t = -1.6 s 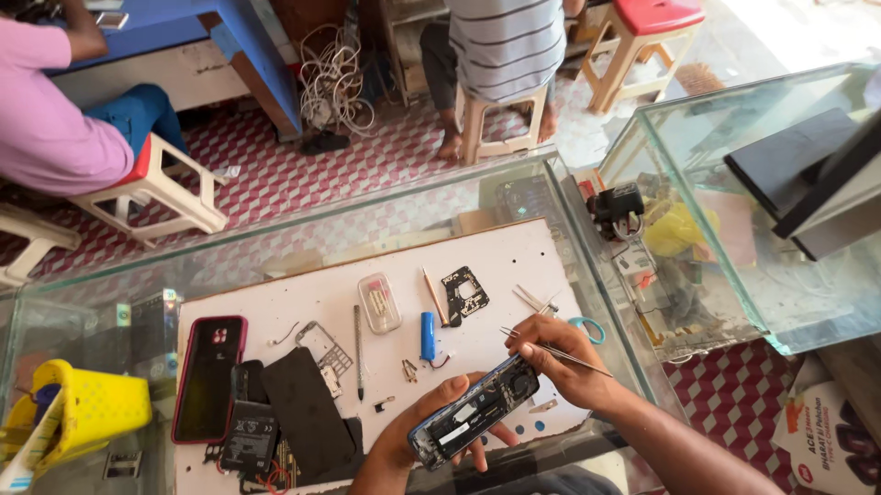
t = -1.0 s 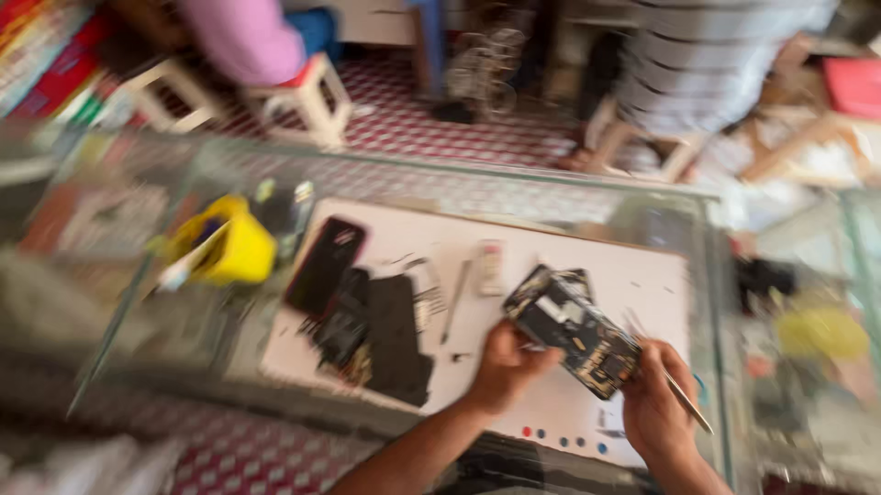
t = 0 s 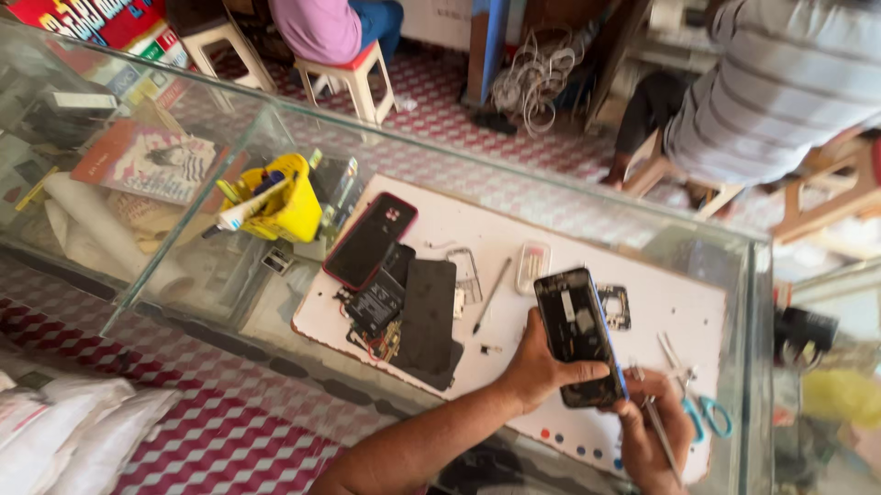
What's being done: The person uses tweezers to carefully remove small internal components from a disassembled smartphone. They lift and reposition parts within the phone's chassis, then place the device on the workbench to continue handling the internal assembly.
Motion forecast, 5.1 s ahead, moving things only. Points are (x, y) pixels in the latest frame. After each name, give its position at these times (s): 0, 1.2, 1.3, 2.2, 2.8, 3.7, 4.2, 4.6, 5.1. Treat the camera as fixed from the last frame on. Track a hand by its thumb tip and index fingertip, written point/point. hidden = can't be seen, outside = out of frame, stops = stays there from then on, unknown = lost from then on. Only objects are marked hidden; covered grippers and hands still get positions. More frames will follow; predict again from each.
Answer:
opened blue smartphone chassis: (580, 337) (569, 333) (570, 332) (555, 346) (558, 350) (571, 360) stops
metal tweezers: (659, 433) (653, 413) (654, 411) (646, 416) (656, 409) (662, 435) (661, 437) (657, 443) (660, 446)
left hand: (601, 370)/(569, 314) (593, 378)/(554, 305) (591, 373)/(558, 311) (581, 372)/(570, 347) (588, 376)/(578, 352) (594, 387)/(585, 352) (594, 390)/(587, 355) (593, 392)/(586, 357) (590, 388)/(579, 355)

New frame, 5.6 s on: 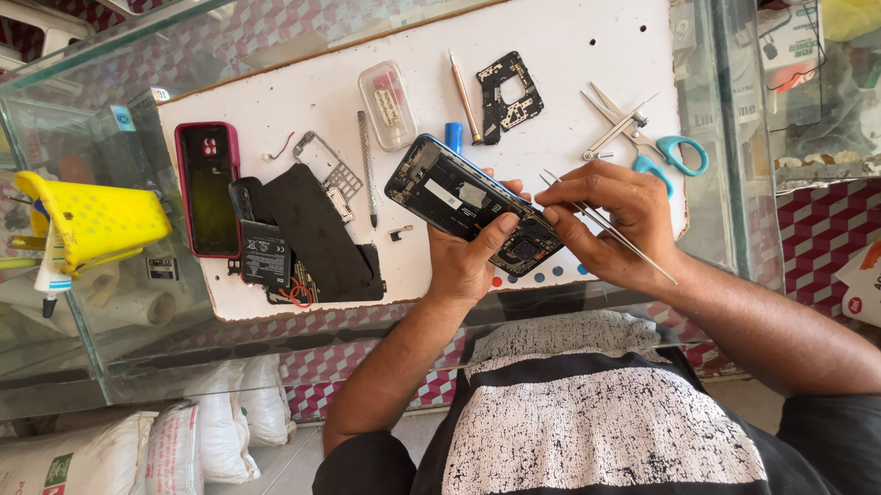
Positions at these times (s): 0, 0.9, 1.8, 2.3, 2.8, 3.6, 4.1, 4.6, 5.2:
opened blue smartphone chassis: (475, 205) (464, 208) stops
metal tweezers: (610, 227) (606, 247) (597, 251) (591, 262) (584, 270) (580, 271) (574, 266) (567, 277) (613, 233)
left hand: (507, 220)/(487, 176) (504, 220)/(480, 181) (509, 220)/(487, 183) (512, 219)/(490, 184) (513, 219)/(493, 186) (510, 214)/(496, 190) (512, 214)/(497, 190) (508, 214)/(492, 197) (496, 214)/(479, 195)
right hand: (550, 211)/(545, 197) (546, 230)/(552, 219) (545, 224)/(547, 219) (545, 225)/(548, 225) (535, 230)/(542, 227) (537, 233)/(541, 228) (537, 233)/(537, 233) (532, 241)/(532, 243) (554, 220)/(552, 189)

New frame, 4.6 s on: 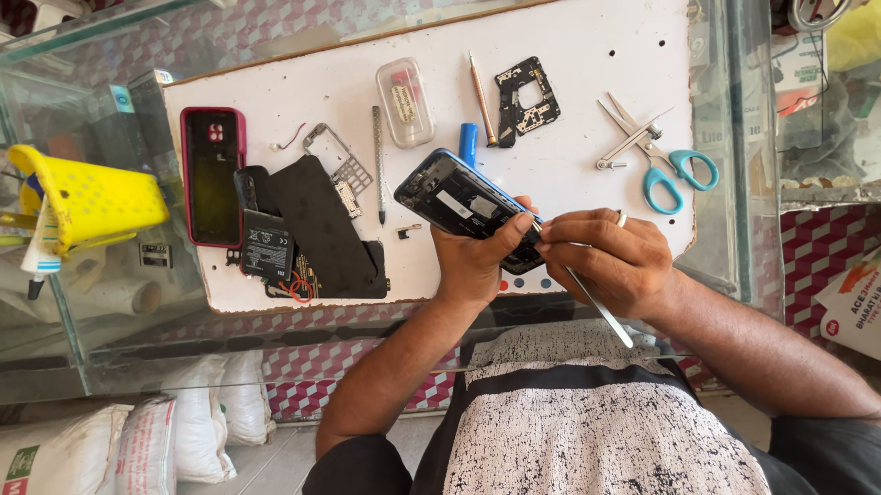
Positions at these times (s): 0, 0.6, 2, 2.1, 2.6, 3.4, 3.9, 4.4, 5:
opened blue smartphone chassis: (472, 210) (476, 209) (472, 207) (476, 211) (478, 215) (479, 215) (477, 219) (442, 204) (549, 263)
metal tweezers: (584, 286) (634, 244) (588, 243) (594, 243) (600, 241) (595, 235) (597, 235) (560, 205) (636, 164)
left hand: (524, 219)/(507, 200) (513, 218)/(495, 198) (513, 220)/(507, 199) (515, 221)/(509, 200) (521, 226)/(519, 204) (527, 225)/(522, 203) (525, 223)/(521, 203) (451, 208)/(465, 169) (459, 248)/(550, 216)
right hand: (548, 248)/(550, 250) (574, 228)/(575, 196) (545, 233)/(543, 208) (547, 232)/(547, 203) (552, 227)/(548, 208) (546, 222)/(547, 211) (551, 221)/(551, 213) (538, 233)/(545, 206) (577, 165)/(558, 171)

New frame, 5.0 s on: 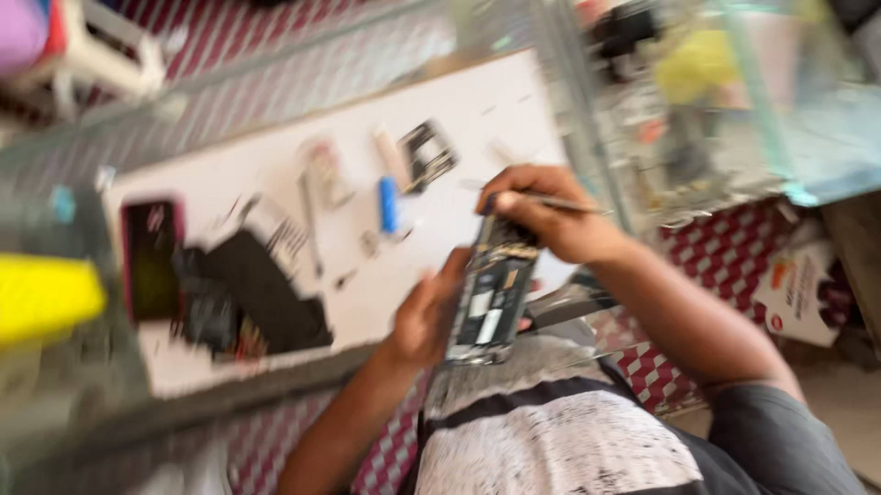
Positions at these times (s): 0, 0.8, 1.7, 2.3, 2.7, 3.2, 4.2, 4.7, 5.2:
opened blue smartphone chassis: (496, 282) (460, 273) (471, 254) (470, 255) (471, 255) (483, 255) (487, 263) stops
metal tweezers: (544, 199) (530, 310) (525, 294) (527, 286) (527, 285) (570, 275) (553, 298) stops
left hand: (421, 274)/(491, 246) (464, 309)/(427, 209) (480, 301)/(436, 214) (488, 300)/(434, 220) (490, 297)/(437, 224) (499, 295)/(433, 209) (503, 310)/(428, 214) stops
right hand: (502, 205)/(491, 214) (485, 355)/(482, 291) (506, 293)/(490, 284) (502, 282)/(494, 277) (505, 279)/(495, 275) (539, 264)/(542, 245) (509, 296)/(516, 297) (505, 292)/(513, 292) (507, 300)/(511, 291)

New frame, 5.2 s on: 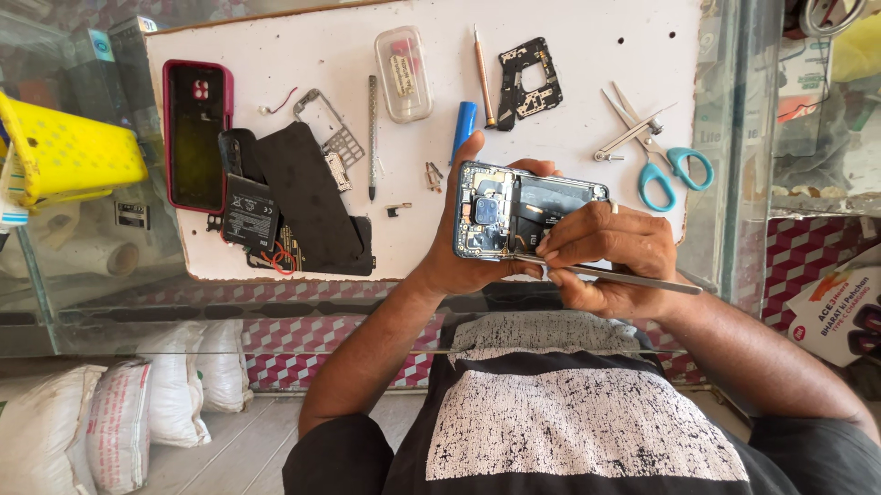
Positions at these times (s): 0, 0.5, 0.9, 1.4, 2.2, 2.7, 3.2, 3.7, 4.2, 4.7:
metal tweezers: (608, 274) (612, 269) (619, 260) (622, 265) (618, 276) (616, 280) (618, 289) (623, 293) (631, 278) (631, 265)
left hand: (537, 274)/(478, 132) (538, 276)/(460, 133) (533, 275)/(460, 134) (535, 271)/(461, 137) (530, 278)/(476, 152) (530, 281)/(478, 155) (526, 282)/(478, 150) (531, 282)/(491, 154) (537, 276)/(505, 159) (535, 268)/(497, 143)
right hand: (551, 269)/(558, 259) (557, 267)/(565, 255) (560, 261)/(569, 250) (561, 265)/(575, 251) (556, 276)/(567, 266) (557, 276)/(567, 266) (554, 277)/(569, 274) (560, 281)/(570, 278) (563, 274)/(571, 268) (569, 270)/(574, 256)

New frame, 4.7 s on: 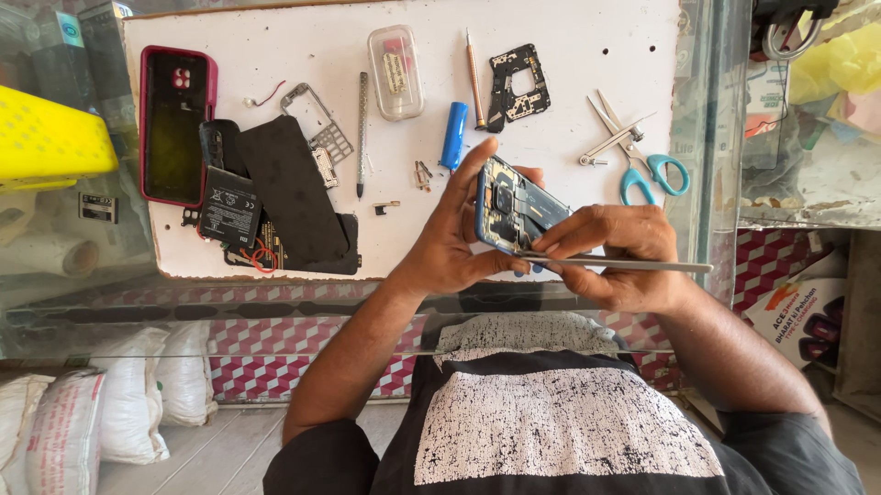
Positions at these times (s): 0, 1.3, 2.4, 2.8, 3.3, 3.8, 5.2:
opened blue smartphone chassis: (526, 213) (396, 247) (385, 275) (424, 257) stops
metal tweezers: (615, 263) (703, 223) (484, 223) (502, 248) stops
left hand: (523, 266)/(489, 143) (342, 237)/(420, 197) (389, 316)/(388, 233) (415, 287)/(411, 223) (413, 288)/(412, 225) (423, 290)/(413, 227) (427, 282)/(423, 223)
right hand: (557, 267)/(561, 254) (675, 220)/(658, 204) (521, 255)/(480, 224) (583, 233)/(561, 207) (580, 235)/(566, 208) (587, 235)/(578, 211) (597, 245)/(591, 224)

